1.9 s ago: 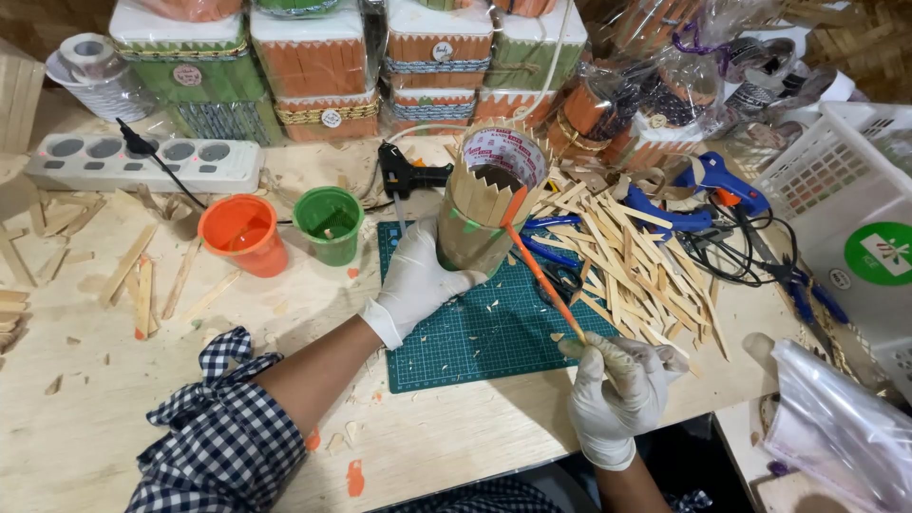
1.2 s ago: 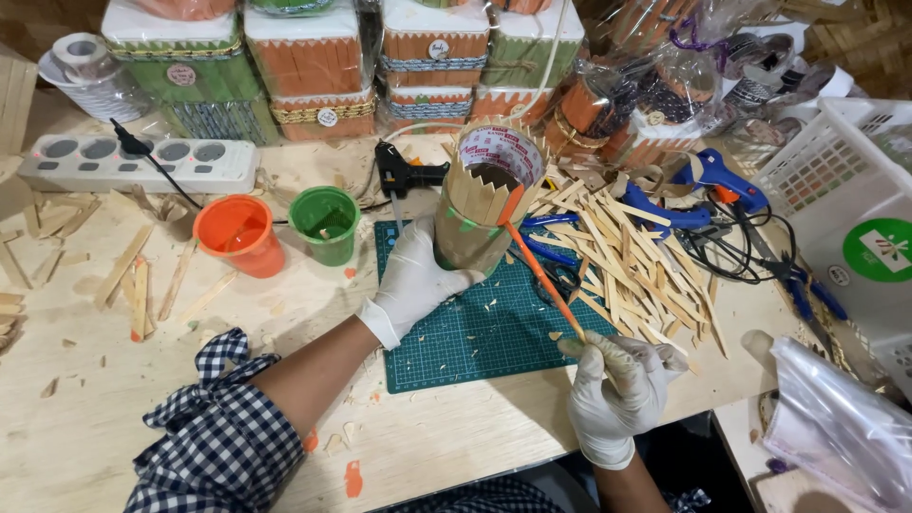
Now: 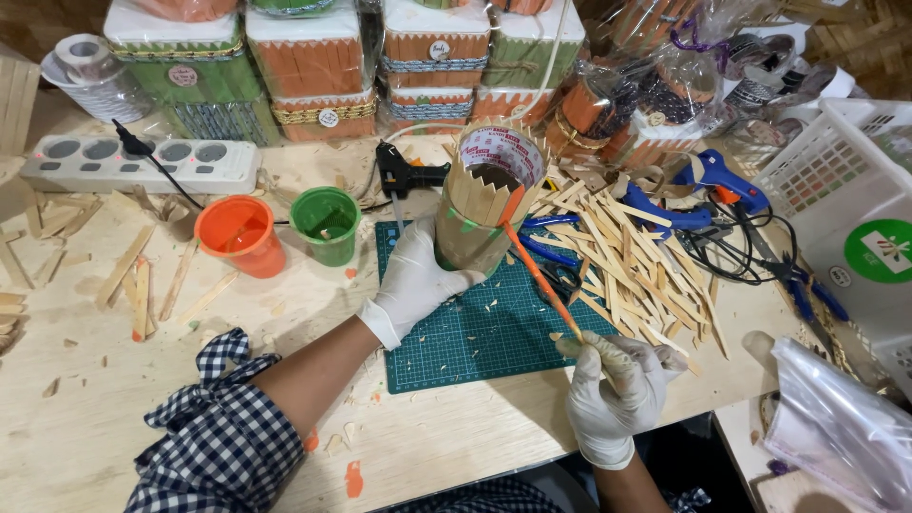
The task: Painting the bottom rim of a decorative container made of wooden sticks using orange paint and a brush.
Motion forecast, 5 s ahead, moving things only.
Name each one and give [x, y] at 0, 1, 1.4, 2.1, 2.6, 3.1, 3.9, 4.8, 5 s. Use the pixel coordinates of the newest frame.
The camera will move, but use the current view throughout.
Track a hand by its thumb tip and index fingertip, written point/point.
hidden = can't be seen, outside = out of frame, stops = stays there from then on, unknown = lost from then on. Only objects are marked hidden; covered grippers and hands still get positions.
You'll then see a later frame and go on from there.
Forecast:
orange paintbrush: [549, 288] [550, 290] [550, 292] [557, 293] [609, 290] [643, 287] [642, 275] [636, 267] [635, 269]
left hand: [486, 272]/[470, 219] [485, 272]/[468, 219] [486, 273]/[472, 217] [489, 273]/[469, 220] [492, 275]/[466, 220] [493, 295]/[462, 226] [489, 287]/[461, 220] [497, 293]/[457, 212] [498, 290]/[460, 216]
right hand: [590, 337]/[593, 337] [591, 339]/[594, 338] [592, 341]/[592, 341] [605, 343]/[601, 344] [643, 352]/[648, 343] [663, 345]/[660, 340] [663, 342]/[669, 334] [645, 337]/[665, 321] [651, 345]/[661, 334]

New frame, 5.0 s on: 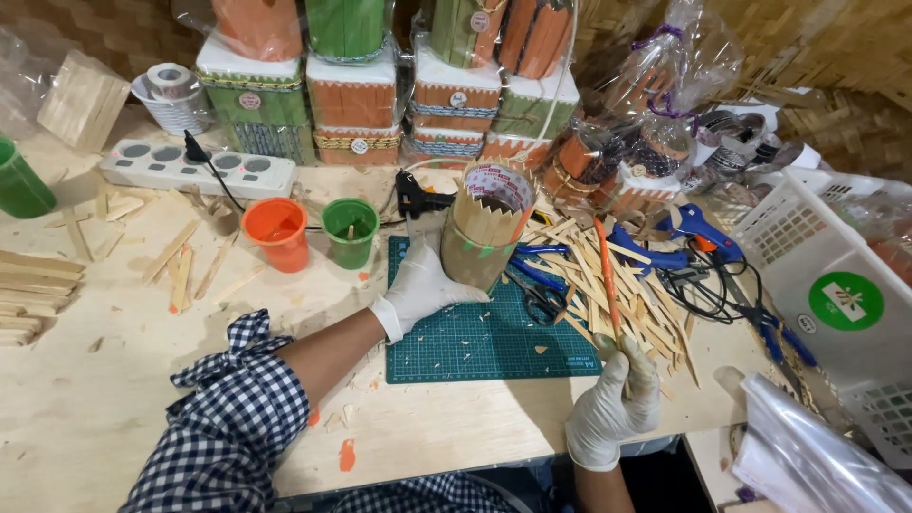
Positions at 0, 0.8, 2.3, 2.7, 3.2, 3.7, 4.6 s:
orange paintbrush: [610, 285] [550, 288] [542, 290] [536, 290] [539, 287] stops
right hand: [621, 352]/[631, 343] [567, 353]/[584, 342] [570, 356]/[575, 344] [564, 350]/[567, 335] [566, 351]/[569, 339] stops

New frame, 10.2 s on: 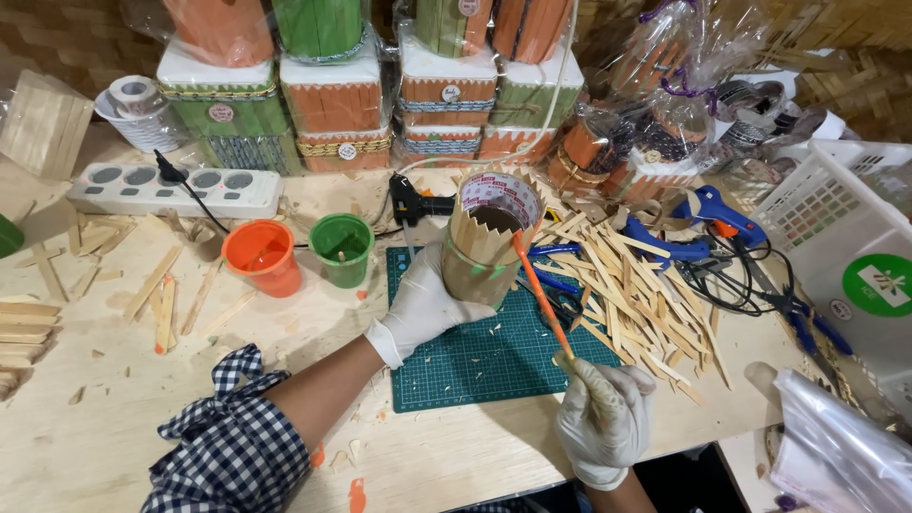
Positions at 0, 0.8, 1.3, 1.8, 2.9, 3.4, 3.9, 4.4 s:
left hand: [496, 309]/[474, 247] [496, 309]/[471, 246] [496, 309]/[471, 249] [489, 282]/[433, 191] [496, 283]/[460, 208] [502, 295]/[468, 215] [499, 293]/[470, 220] [501, 293]/[475, 220]

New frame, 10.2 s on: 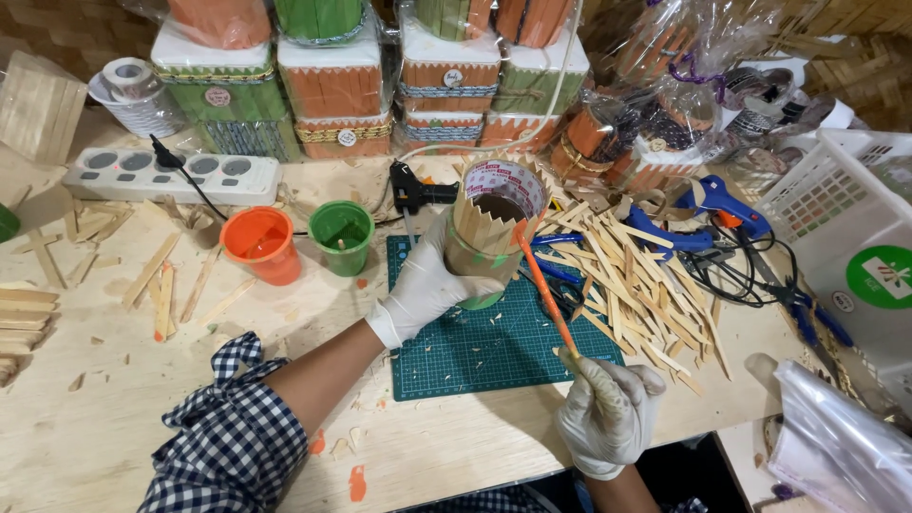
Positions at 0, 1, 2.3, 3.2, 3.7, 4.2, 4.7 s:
left hand: [499, 281]/[475, 206] [497, 283]/[472, 209] [497, 276]/[464, 180] [491, 261]/[464, 185] stops
right hand: [587, 369]/[587, 355] [588, 366]/[587, 352] [604, 380]/[601, 369] [599, 374]/[599, 362] [596, 375]/[592, 366] [587, 366]/[593, 357] [585, 368]/[589, 356]

